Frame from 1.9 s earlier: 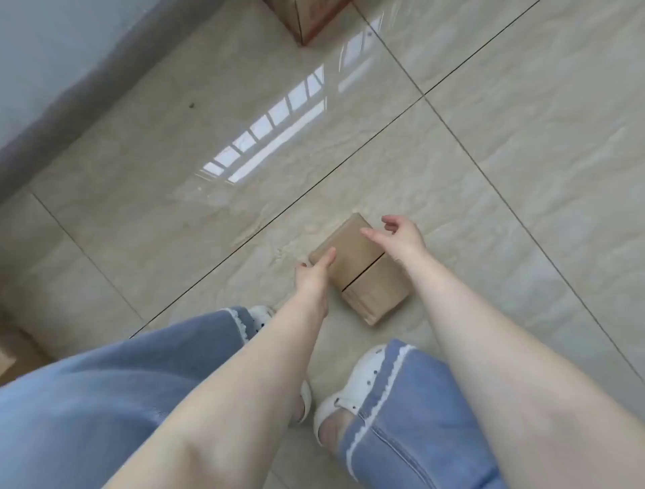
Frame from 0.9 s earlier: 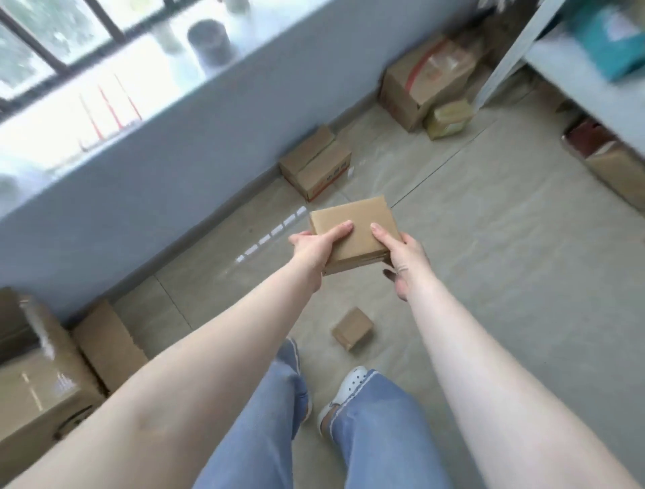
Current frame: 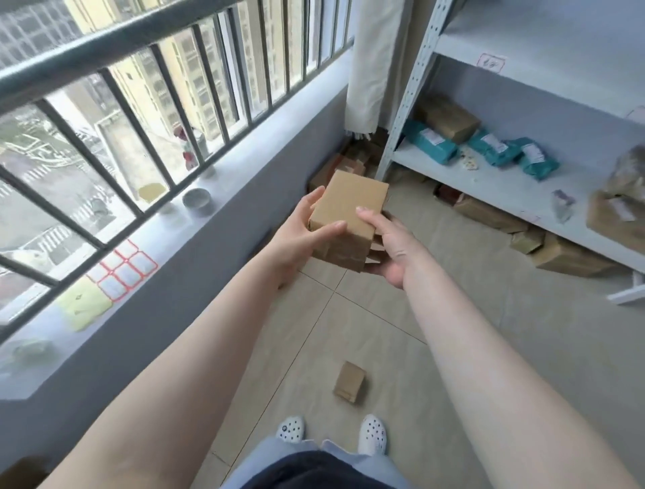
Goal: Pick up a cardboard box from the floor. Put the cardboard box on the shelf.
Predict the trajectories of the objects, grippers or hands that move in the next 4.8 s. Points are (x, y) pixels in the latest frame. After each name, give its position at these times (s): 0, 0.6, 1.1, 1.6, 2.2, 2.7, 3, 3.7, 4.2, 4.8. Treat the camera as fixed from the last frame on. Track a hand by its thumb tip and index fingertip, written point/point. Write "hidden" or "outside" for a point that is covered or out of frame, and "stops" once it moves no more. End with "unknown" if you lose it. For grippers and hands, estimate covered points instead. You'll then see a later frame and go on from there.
small cardboard box with label marked 青岛: (349, 217) (349, 203) (355, 194) (354, 190) (338, 210) (341, 207) (329, 213) (338, 176) (341, 180) (381, 182)
left hand: (350, 228)/(326, 195) (350, 183)/(344, 179) (353, 187)/(346, 179) (356, 208)/(337, 154) (345, 159)/(328, 159) (358, 199)/(346, 157) (349, 206)/(347, 157) (335, 169)/(272, 202) (350, 191)/(329, 154) (377, 200)/(372, 167)
right hand: (355, 210)/(360, 210) (347, 208)/(368, 176) (358, 198)/(378, 175) (369, 176)/(345, 193) (346, 191)/(358, 175) (362, 187)/(360, 184) (354, 195)/(381, 183) (355, 183)/(354, 187) (349, 185)/(380, 174) (385, 188)/(392, 178)

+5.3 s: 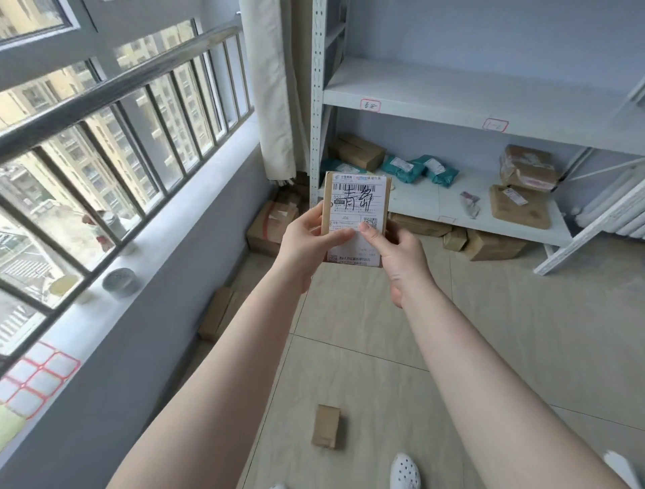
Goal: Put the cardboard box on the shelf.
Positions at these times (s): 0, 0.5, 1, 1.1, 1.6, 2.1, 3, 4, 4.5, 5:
small cardboard box with label marked 青岛: (356, 219) (494, 179) (523, 100) (516, 82) outside outside outside outside outside outside
left hand: (354, 232)/(347, 206) (493, 192)/(480, 169) (523, 111)/(507, 89) (514, 93)/(501, 74) (488, 9)/outside outside outside outside outside outside
right hand: (359, 224)/(362, 216) (499, 183)/(493, 177) (527, 103)/(522, 100) (519, 86)/(514, 83) (494, 0)/(492, 0) outside outside outside outside outside

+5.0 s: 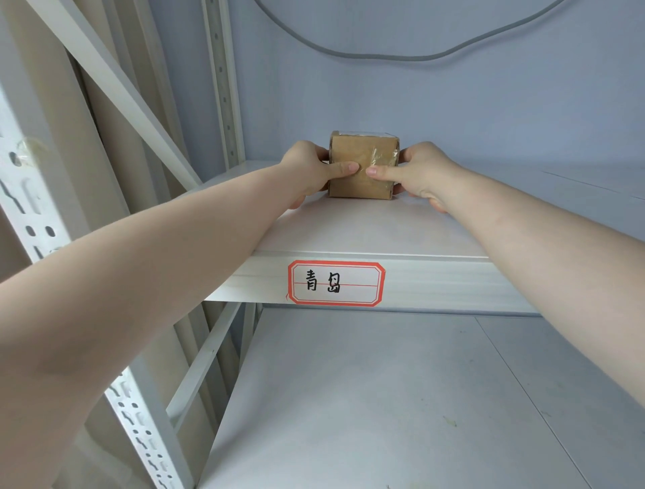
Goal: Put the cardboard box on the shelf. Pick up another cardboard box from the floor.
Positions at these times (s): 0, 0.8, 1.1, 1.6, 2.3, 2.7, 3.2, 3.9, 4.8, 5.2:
left hand: (359, 165)/(340, 169) (362, 165)/(336, 174) (362, 166)/(338, 175) (359, 134)/(312, 130) (343, 197)/(335, 186) outside unknown
right hand: (362, 169)/(376, 172) (363, 171)/(378, 171) (357, 165)/(387, 154) (375, 149)/(418, 136) (365, 204)/(372, 195) outside unknown

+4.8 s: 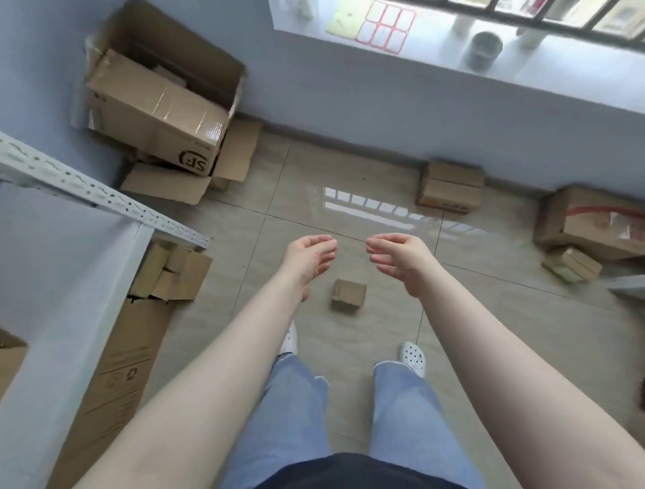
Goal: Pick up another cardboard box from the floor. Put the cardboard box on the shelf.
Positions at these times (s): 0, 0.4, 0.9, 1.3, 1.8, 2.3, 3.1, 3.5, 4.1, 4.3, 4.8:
small cardboard box with scribbled, numbered label: (349, 295) (349, 295) (349, 295) (349, 295) (349, 295) (353, 297) (483, 274) (533, 245) (569, 150) (582, 126) (604, 119)
left hand: (336, 244)/(333, 239) (334, 244)/(332, 238) (376, 255)/(379, 248) (366, 249)/(367, 243) (355, 286)/(358, 275) (356, 289)/(361, 284) (497, 264)/(490, 236) (554, 235)/(595, 184) (547, 110)/outside (617, 74)/outside (616, 64)/outside
right hand: (366, 241)/(368, 241) (346, 261)/(351, 262) (389, 258)/(392, 264) (374, 273)/(372, 285) (359, 293)/(354, 310) (359, 294)/(358, 297) (505, 271)/(510, 282) (580, 239)/(572, 241) outside/(586, 134) (633, 70)/(608, 99) outside/(635, 107)

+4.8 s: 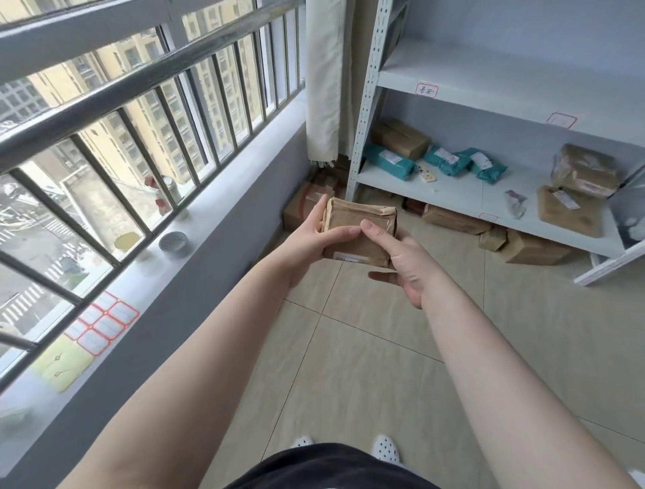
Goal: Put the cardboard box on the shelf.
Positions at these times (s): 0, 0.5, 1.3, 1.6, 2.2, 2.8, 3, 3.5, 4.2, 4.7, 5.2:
small cardboard box with scribbled, numbered label: (359, 232) (357, 229) (356, 239) (362, 221) (352, 206) (386, 220) (406, 220) (472, 188) (471, 131) (465, 91) (467, 69)
left hand: (364, 233)/(340, 200) (355, 210)/(356, 231) (360, 237)/(342, 211) (366, 216)/(309, 173) (358, 212)/(350, 208) (385, 226)/(376, 217) (405, 224)/(398, 216) (472, 191)/(465, 187) (470, 133)/(463, 135) (463, 94)/(459, 96) (465, 72)/(459, 76)
right hand: (360, 222)/(363, 222) (358, 241)/(371, 202) (368, 238)/(393, 194) (381, 213)/(393, 198) (364, 220)/(387, 213) (390, 223)/(400, 214) (409, 225)/(412, 218) (474, 192)/(472, 188) (473, 132)/(472, 132) (467, 92)/(466, 94) (469, 69)/(468, 69)

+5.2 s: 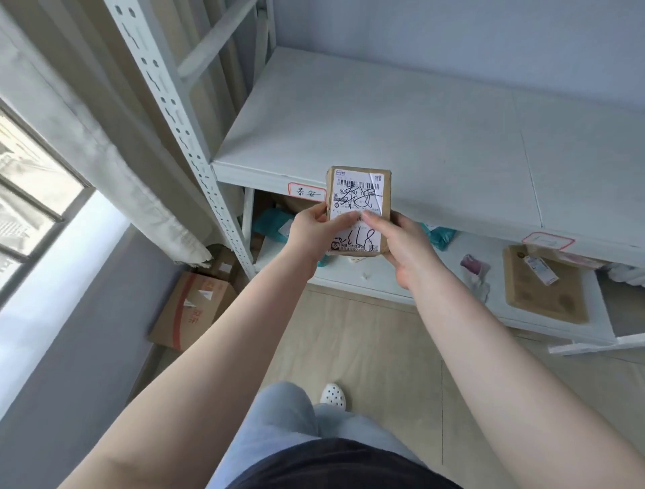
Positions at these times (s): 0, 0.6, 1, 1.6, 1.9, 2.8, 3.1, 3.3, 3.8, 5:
small cardboard box with scribbled, numbered label: (358, 211) (347, 120) (348, 111) (369, 90) (372, 88) stops
left hand: (354, 215)/(349, 210) (345, 122)/(342, 123) (347, 107)/(342, 112) (368, 96)/(354, 90) (368, 109)/(360, 88) (369, 106)/(358, 81) (368, 105)/(360, 78) (369, 105)/(360, 78) (369, 105)/(360, 81) (370, 101)/(354, 82)
right hand: (361, 213)/(361, 209) (348, 120)/(350, 119) (351, 105)/(352, 108) (371, 83)/(376, 90) (368, 105)/(381, 92) (374, 112)/(386, 94) (375, 111)/(387, 95) (375, 111)/(386, 94) (376, 111)/(386, 94) (374, 108)/(393, 90)

